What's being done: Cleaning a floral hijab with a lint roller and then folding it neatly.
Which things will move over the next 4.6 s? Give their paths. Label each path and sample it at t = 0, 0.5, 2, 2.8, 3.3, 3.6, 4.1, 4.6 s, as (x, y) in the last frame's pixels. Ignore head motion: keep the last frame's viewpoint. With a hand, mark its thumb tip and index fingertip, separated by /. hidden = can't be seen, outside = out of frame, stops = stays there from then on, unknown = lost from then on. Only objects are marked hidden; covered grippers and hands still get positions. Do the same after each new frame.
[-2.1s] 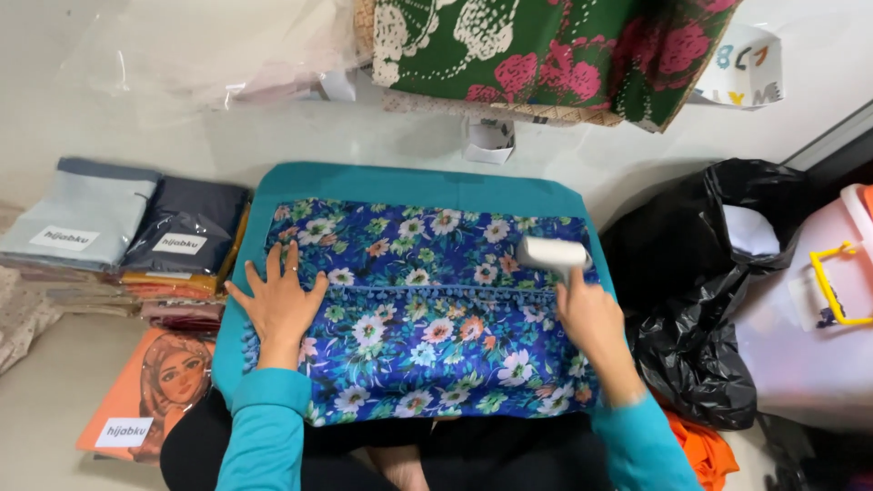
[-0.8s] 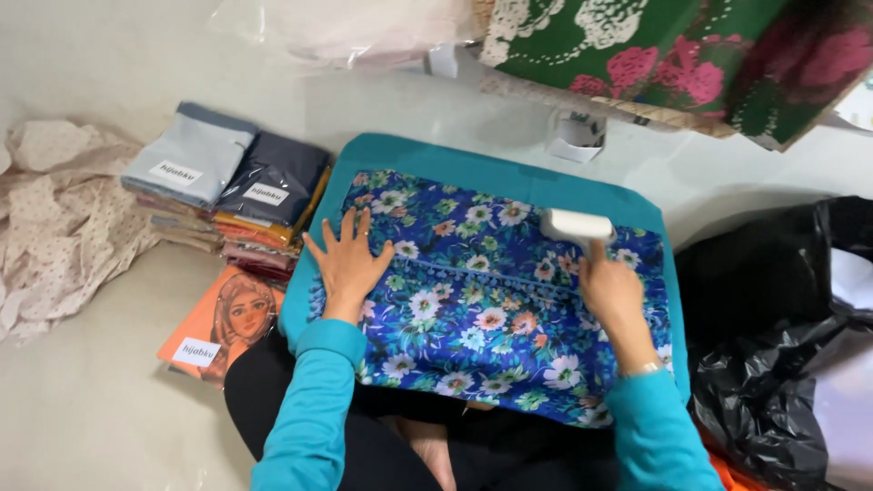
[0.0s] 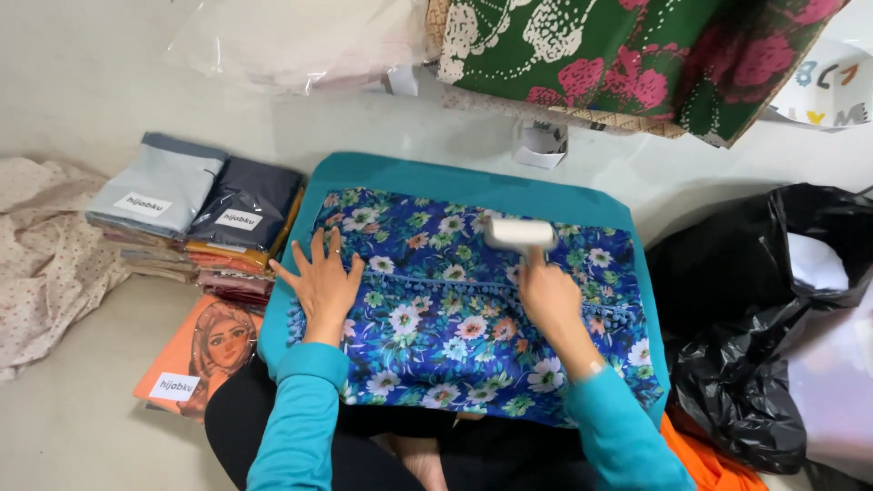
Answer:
white lint roller with gray handle: (522, 240) (522, 280) (434, 211) (387, 211) (414, 248) (367, 225) (394, 253) (484, 237)
left hand: (353, 254)/(334, 233) (353, 255)/(332, 233) (349, 254)/(329, 234) (344, 258)/(321, 230) (343, 252)/(320, 231) (340, 241)/(313, 227) (345, 247)/(333, 231) (353, 256)/(333, 236)
right hand: (524, 270)/(535, 254) (525, 312)/(538, 287) (453, 241)/(455, 220) (420, 232)/(413, 212) (450, 266)/(440, 243) (403, 245)/(396, 223) (421, 281)/(417, 256) (503, 271)/(506, 247)

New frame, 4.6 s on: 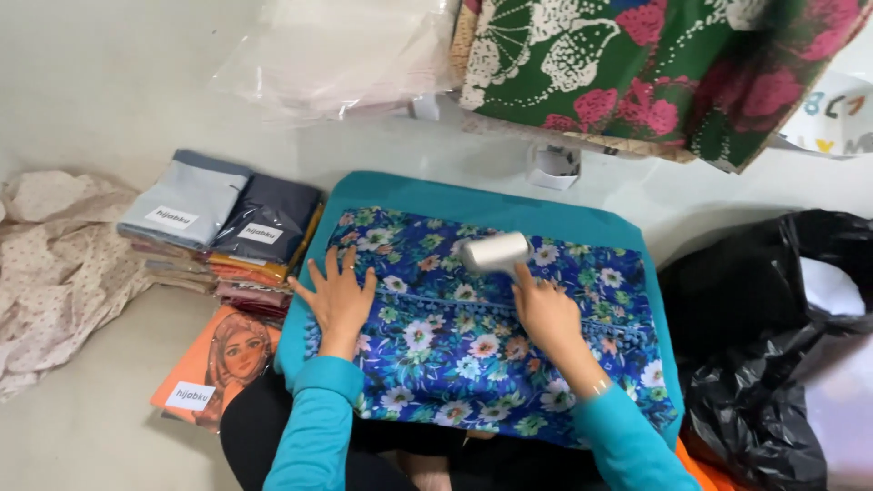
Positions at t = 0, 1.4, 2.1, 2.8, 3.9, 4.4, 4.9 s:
blue floral hijab: (486, 318) (486, 318) (486, 318) (490, 317) (489, 322) (475, 269) (473, 281)
white lint roller with gray handle: (499, 258) (580, 221) (601, 228) (601, 228) (601, 228) (619, 236) (634, 243)
left hand: (369, 272)/(351, 252) (365, 270)/(347, 250) (373, 406)/(368, 354) (339, 326)/(343, 311) (322, 234)/(332, 217) (331, 181)/(331, 164) (417, 311)/(408, 275)
right hand: (516, 291)/(520, 268) (611, 245)/(605, 226) (636, 441)/(632, 398) (679, 371)/(668, 351) (682, 270)/(690, 259) (627, 211)/(635, 203) (644, 256)/(646, 239)

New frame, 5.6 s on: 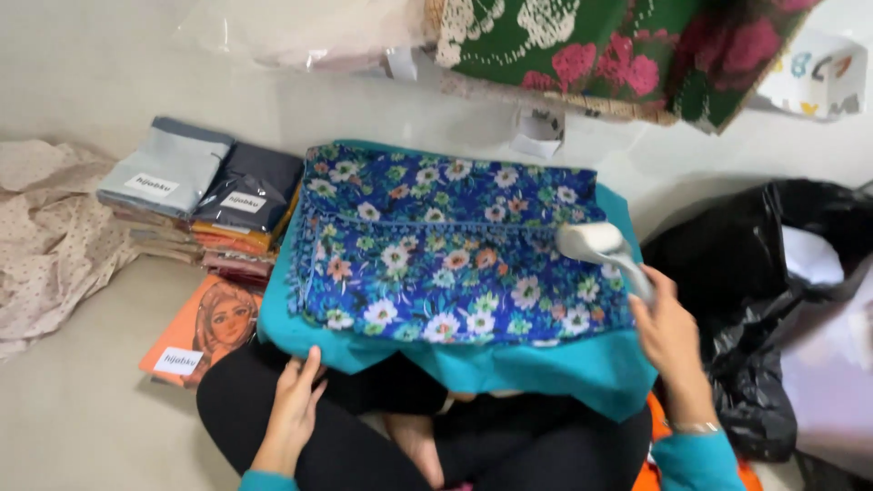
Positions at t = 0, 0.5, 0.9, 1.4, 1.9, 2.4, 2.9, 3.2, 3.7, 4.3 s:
white lint roller with gray handle: (602, 251) (602, 327) (574, 254) (599, 351) (535, 252) (521, 285) (498, 330) (470, 277) (454, 327) (399, 264)
left hand: (308, 353)/(316, 346) (261, 362)/(262, 353) (299, 335)/(246, 327) (375, 274)/(357, 246) (386, 314)/(358, 262) (322, 277)/(324, 259) (313, 279)/(323, 264) (313, 278)/(323, 265) (308, 278)/(321, 266) (305, 279)/(317, 267)
right hand: (636, 301)/(650, 273) (625, 376)/(633, 337) (588, 294)/(599, 265) (613, 397)/(624, 360) (541, 298)/(553, 268) (525, 334)/(545, 300) (506, 382)/(524, 338) (475, 325)/(491, 289) (465, 379)/(477, 334) (417, 315)/(425, 274)

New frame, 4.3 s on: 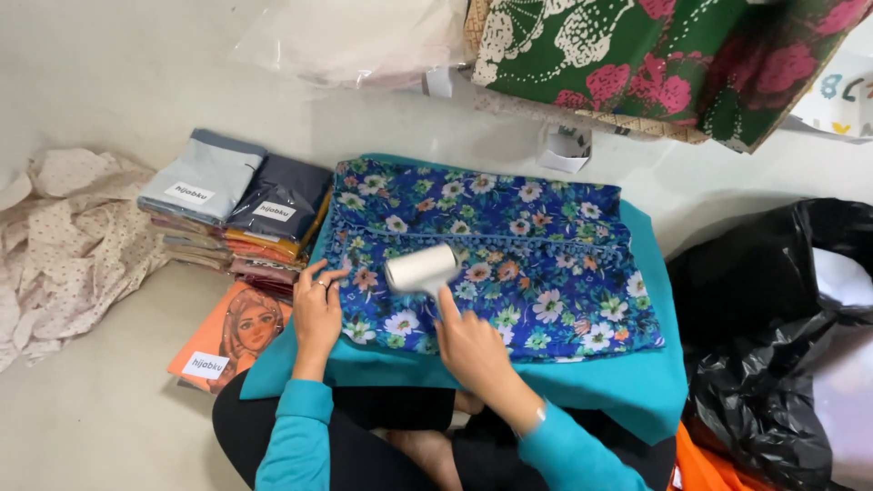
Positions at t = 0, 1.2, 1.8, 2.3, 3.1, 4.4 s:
white lint roller with gray handle: (426, 276) (421, 330) (405, 331) (415, 276) (458, 303) (542, 269)
left hand: (332, 287)/(344, 276) (330, 286)/(327, 260) (361, 287)/(365, 267) (362, 290)/(365, 275) (366, 296)/(366, 278) (355, 291)/(362, 285)
right hand: (441, 327)/(451, 287) (440, 378)/(442, 331) (417, 384)/(423, 337) (420, 331)/(432, 291) (465, 359)/(477, 320) (546, 319)/(559, 288)

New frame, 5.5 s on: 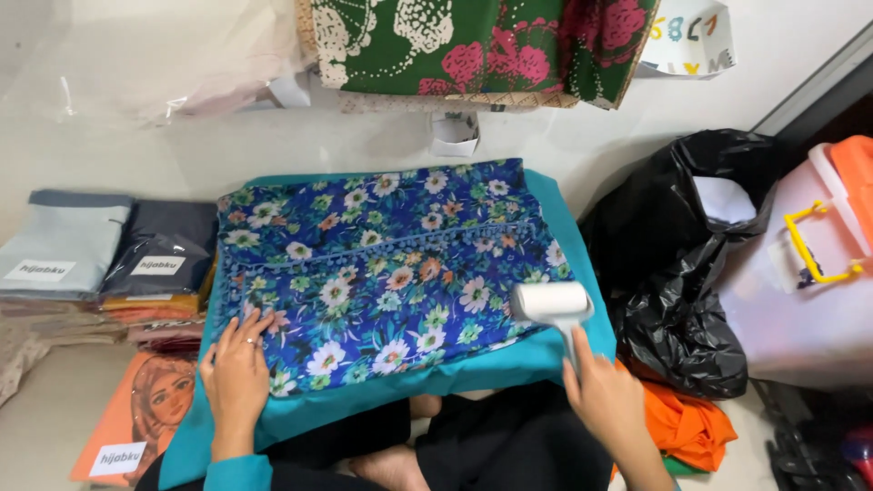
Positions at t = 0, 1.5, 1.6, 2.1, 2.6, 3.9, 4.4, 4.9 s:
blue floral hijab: (396, 270) (396, 272) (397, 273) (394, 267) (400, 278) (396, 277) (422, 311) (407, 287)
white lint roller with gray handle: (555, 311) (678, 94) stops
left hand: (258, 344)/(270, 320) (262, 389)/(279, 357) (257, 383)/(272, 356) (233, 369)/(252, 345) (173, 363)/(205, 336) (234, 258)/(234, 257) (174, 301)/(179, 280) (319, 260)/(317, 252)
right hand: (571, 360)/(582, 321) (570, 320)/(553, 298) (577, 313)/(560, 294) (608, 306)/(586, 293) (672, 292)/(654, 278) (553, 226)/(559, 230) (672, 251)/(675, 241) (536, 233)/(543, 219)

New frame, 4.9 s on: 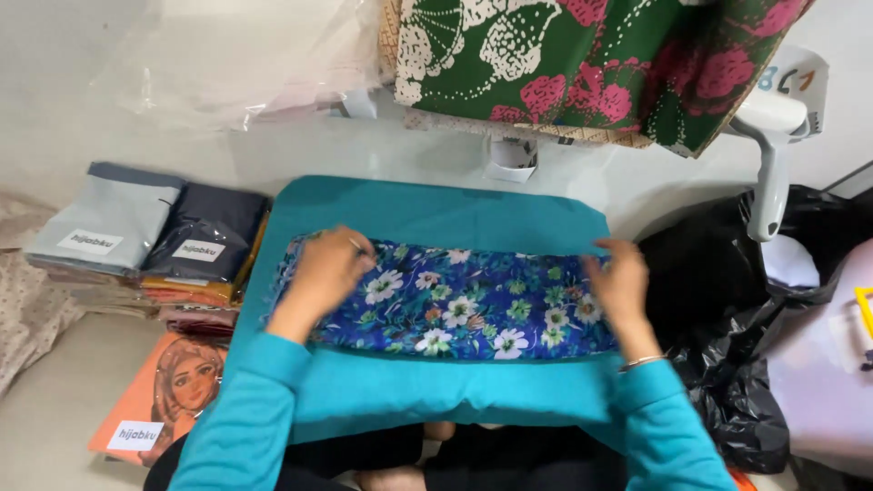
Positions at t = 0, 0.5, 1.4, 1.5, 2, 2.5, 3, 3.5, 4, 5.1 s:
blue floral hijab: (450, 303) (471, 304) (471, 304) (471, 304) (471, 304) (471, 304) (471, 304) (484, 313) (462, 303) (444, 306)
white lint roller with gray handle: (772, 140) (772, 140) (772, 140) (772, 140) (772, 140) (772, 140) (772, 140) (772, 140) (772, 140) (758, 158)
left hand: (361, 260)/(360, 252) (372, 280)/(364, 249) (288, 306)/(254, 286) (297, 314)/(267, 291) (262, 331)/(243, 338) (283, 333)/(238, 312) (333, 276)/(299, 268) (353, 293)/(341, 260) (271, 264)/(266, 254) (344, 299)/(333, 266)
right hand: (582, 262)/(592, 247) (486, 299)/(491, 269) (654, 342)/(667, 360) (660, 347)/(670, 364) (665, 348)/(672, 363) (679, 355)/(688, 369) (640, 288)/(635, 264) (631, 298)/(632, 278) (664, 245)/(662, 242) (729, 241)/(773, 188)

